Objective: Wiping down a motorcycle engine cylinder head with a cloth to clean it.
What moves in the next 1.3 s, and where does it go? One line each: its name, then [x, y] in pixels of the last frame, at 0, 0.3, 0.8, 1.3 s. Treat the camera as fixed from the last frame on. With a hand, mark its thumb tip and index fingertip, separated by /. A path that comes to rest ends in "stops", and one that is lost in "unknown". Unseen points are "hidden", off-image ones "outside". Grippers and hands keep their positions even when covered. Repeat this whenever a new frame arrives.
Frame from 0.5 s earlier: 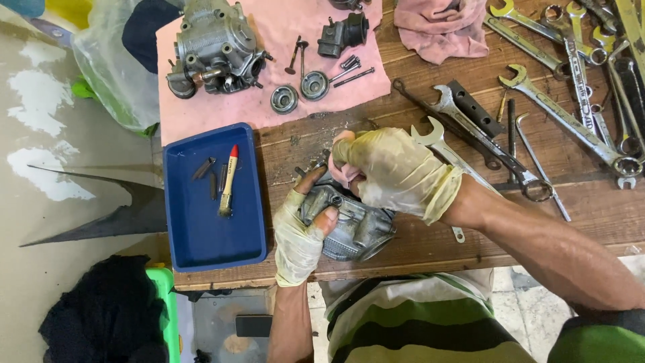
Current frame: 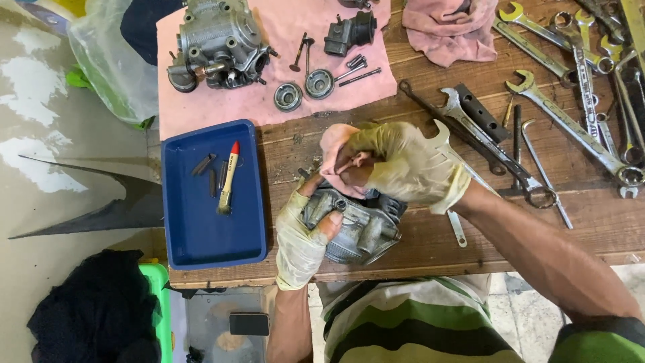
small pink wiping cloth: [345, 158] [340, 156] [351, 141] [414, 176]
left hand: [342, 213]/[325, 176] [342, 213]/[324, 175] [348, 210]/[333, 172] [321, 205]/[309, 171]
right hand: [353, 175]/[341, 169] [352, 169]/[341, 169] [350, 163]/[340, 174] [415, 188]/[407, 188]

